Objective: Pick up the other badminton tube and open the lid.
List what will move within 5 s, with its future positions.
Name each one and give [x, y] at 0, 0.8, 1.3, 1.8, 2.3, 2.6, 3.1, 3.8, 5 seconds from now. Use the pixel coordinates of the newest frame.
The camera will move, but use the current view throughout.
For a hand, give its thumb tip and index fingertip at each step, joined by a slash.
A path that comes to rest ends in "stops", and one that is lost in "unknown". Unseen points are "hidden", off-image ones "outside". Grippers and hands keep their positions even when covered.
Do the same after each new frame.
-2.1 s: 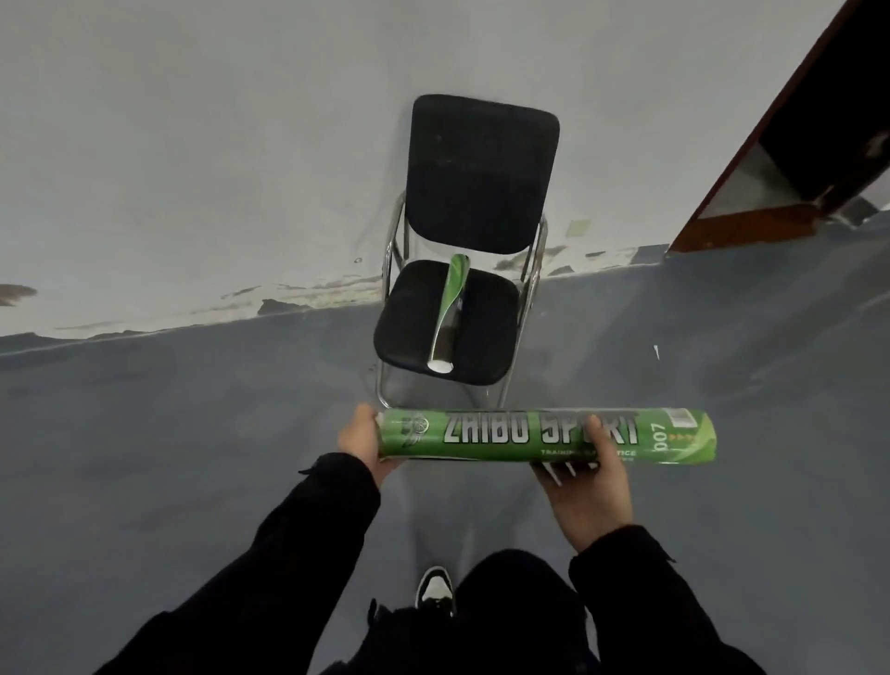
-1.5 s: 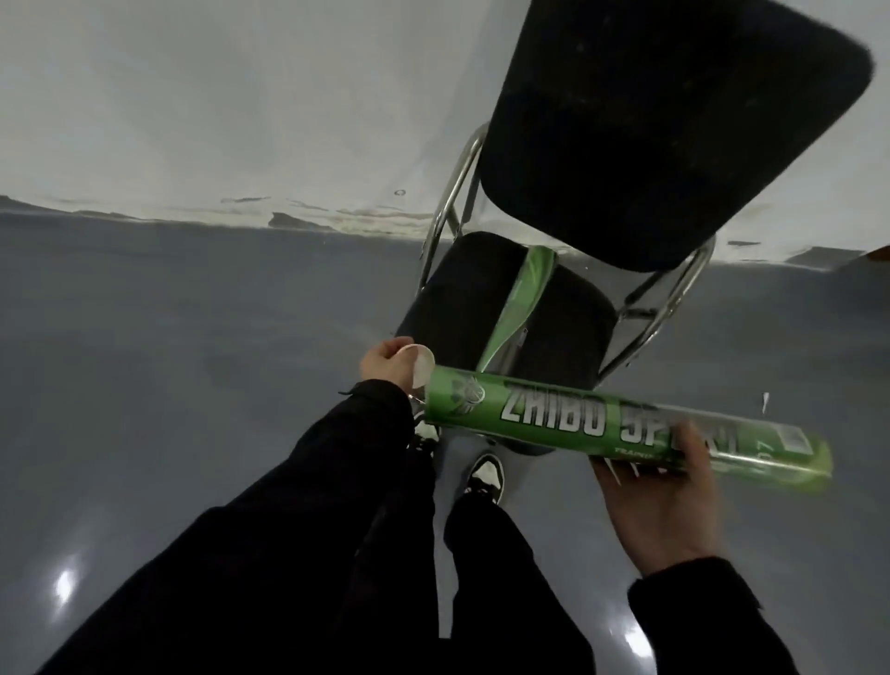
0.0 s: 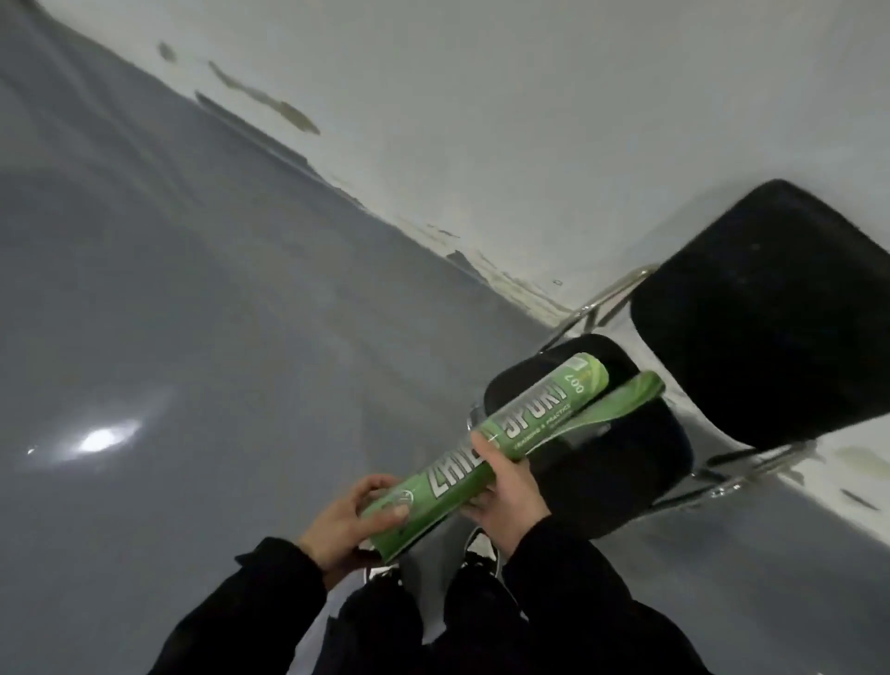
green shuttlecock tube: [487, 454] outside hidden hidden hidden hidden hidden hidden hidden
left hand: [414, 532]/[404, 501] outside unknown
right hand: [465, 446]/[475, 439] outside unknown

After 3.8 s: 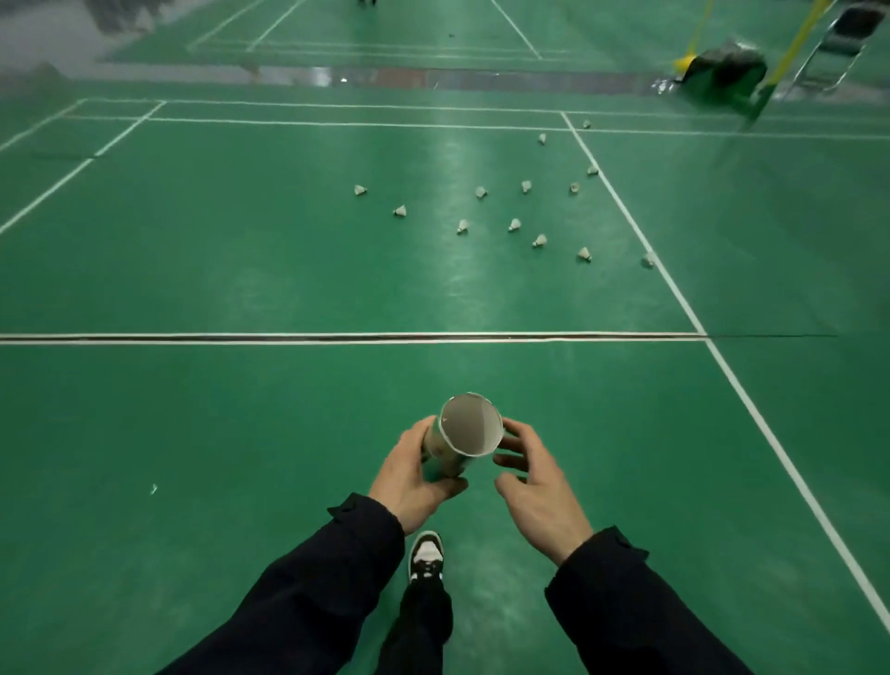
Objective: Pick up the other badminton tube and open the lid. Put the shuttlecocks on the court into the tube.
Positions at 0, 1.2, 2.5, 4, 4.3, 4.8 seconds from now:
green shuttlecock tube: [462, 433] [511, 90] [561, 40] [576, 82] [568, 94] [572, 88]
white feather shuttlecock: [587, 125] [587, 125] [587, 125] [587, 125] [584, 125] [584, 87]
left hand: [470, 483]/[452, 422] [493, 116]/[496, 126] [559, 33]/[564, 43] [578, 78]/[578, 87] [570, 92]/[570, 99] [573, 86]/[576, 90]
right hand: [498, 476]/[493, 423] [498, 100]/[509, 88] [569, 41]/[575, 40] [591, 101]/[589, 102] [585, 121]/[585, 122] [582, 85]/[587, 83]

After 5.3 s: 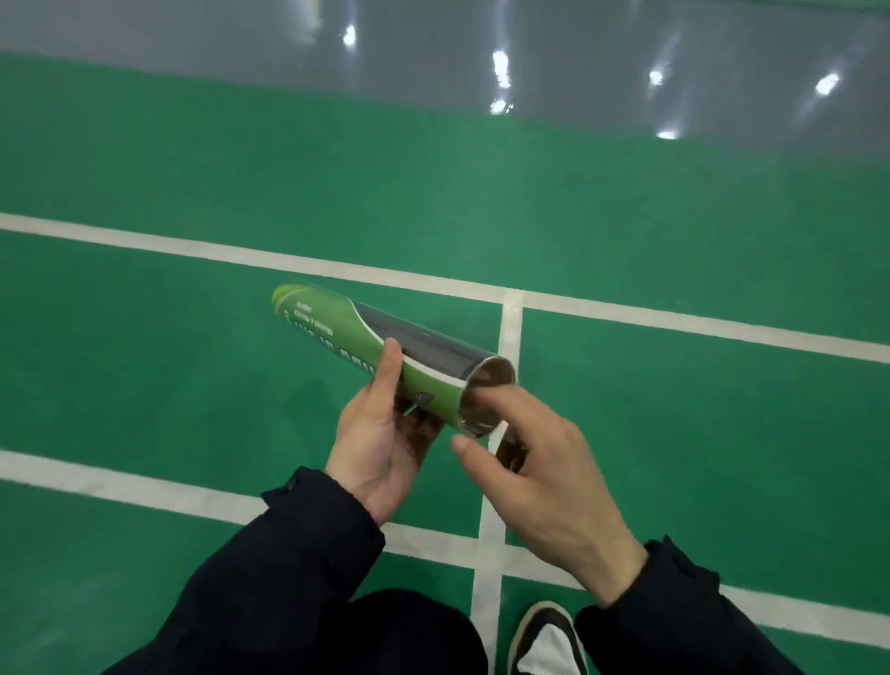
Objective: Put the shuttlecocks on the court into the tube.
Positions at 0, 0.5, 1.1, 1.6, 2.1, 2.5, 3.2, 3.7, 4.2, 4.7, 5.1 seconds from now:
green shuttlecock tube: [394, 356] [107, 460] outside outside hidden hidden hidden hidden hidden hidden hidden
left hand: [396, 343]/[429, 356] [108, 459]/[171, 445] outside outside unknown
right hand: [451, 441]/[455, 417] [170, 541]/[209, 521] outside outside unknown

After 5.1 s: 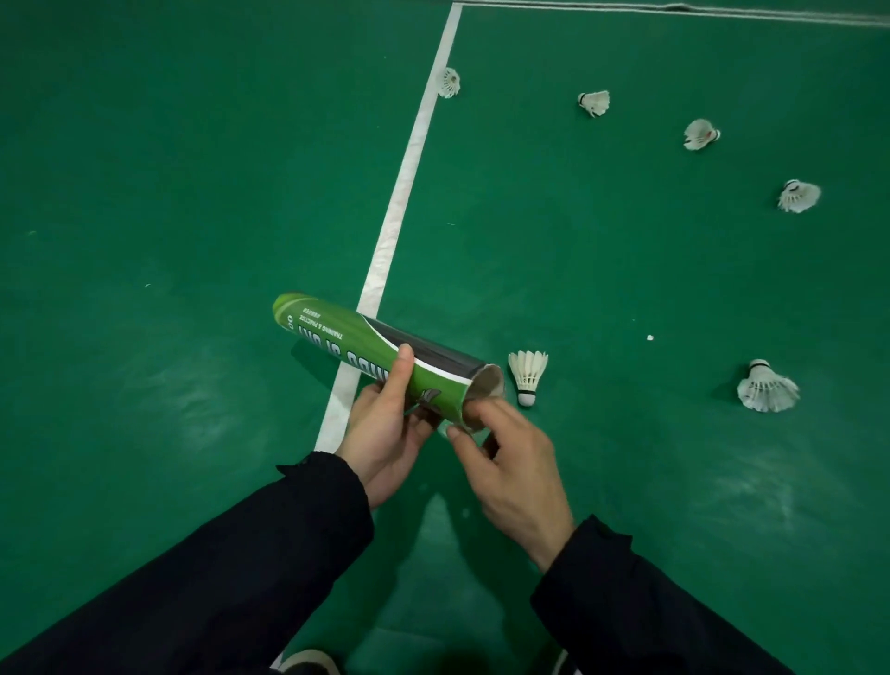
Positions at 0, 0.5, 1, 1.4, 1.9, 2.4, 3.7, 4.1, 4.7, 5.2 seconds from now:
green shuttlecock tube: [388, 358] [410, 338] [424, 347] [554, 273] [734, 260] [708, 269] [783, 257] outside outside outside
white feather shuttlecock: [527, 374] [527, 374] [551, 379] hidden hidden hidden hidden hidden hidden hidden
white feather shuttlecock: [766, 388] [766, 388] [766, 388] [766, 388] [766, 388] [766, 388] [845, 326] outside hidden hidden
left hand: [410, 349]/[429, 369] [441, 338]/[438, 358] [456, 338]/[457, 361] [600, 273]/[569, 300] [772, 265]/[754, 300] [736, 269]/[726, 311] [813, 250]/[808, 283] outside outside outside
right hand: [448, 425]/[448, 423] [539, 371]/[545, 344] [569, 398]/[574, 388] [604, 377]/[604, 376] [764, 329]/[751, 322] [715, 321]/[711, 339] outside outside outside outside

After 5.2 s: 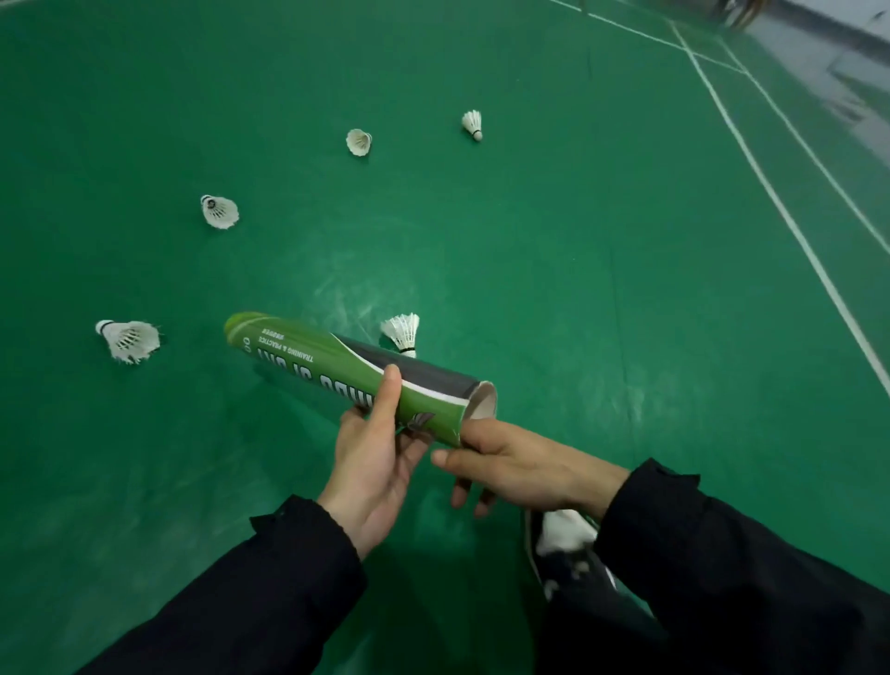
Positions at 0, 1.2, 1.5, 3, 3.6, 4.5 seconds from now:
green shuttlecock tube: [362, 377] [128, 354] [73, 395] outside outside outside
white feather shuttlecock: [402, 333] [291, 325] hidden hidden hidden hidden
white feather shuttlecock: [129, 340] [129, 340] [129, 340] outside hidden hidden
left hand: [394, 369]/[408, 389] [167, 317]/[188, 345] [97, 373]/[139, 387] outside outside outside
right hand: [431, 458]/[433, 465] [308, 341]/[297, 345] [214, 427]/[238, 419] outside outside outside

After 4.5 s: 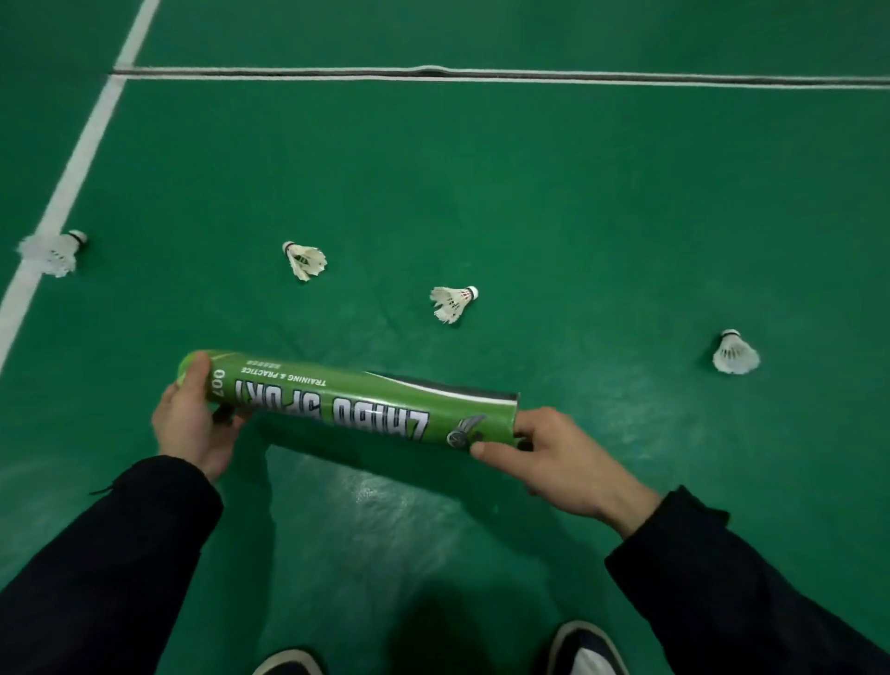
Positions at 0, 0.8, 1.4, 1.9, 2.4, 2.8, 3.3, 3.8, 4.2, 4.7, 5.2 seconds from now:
green shuttlecock tube: [350, 399] [365, 416] [362, 414] [290, 360] [266, 358] [278, 363] [244, 353] [220, 357] [142, 337] [124, 362] [127, 390]
white feather shuttlecock: [305, 260] [305, 260] [305, 260] [305, 260] [305, 260] [305, 260] [305, 260] [305, 260] [305, 260] [305, 260] [265, 358]
left hand: [211, 355]/[219, 365] [186, 363]/[205, 362] [188, 371]/[193, 368] [314, 348]/[343, 354] [301, 347]/[312, 356] [300, 345]/[312, 356] [262, 335]/[283, 342] [243, 331]/[268, 340] [193, 312]/[201, 331] [159, 346]/[170, 358] [137, 368]/[169, 373]
right hand: [476, 445]/[464, 438] [472, 476]/[474, 447] [453, 473]/[425, 435] [356, 402]/[352, 393] [445, 314]/[437, 299] [458, 311]/[451, 288] [331, 395]/[330, 381] [309, 370]/[303, 375] [329, 297]/[325, 298] [313, 279]/[301, 261] [267, 344]/[251, 337]

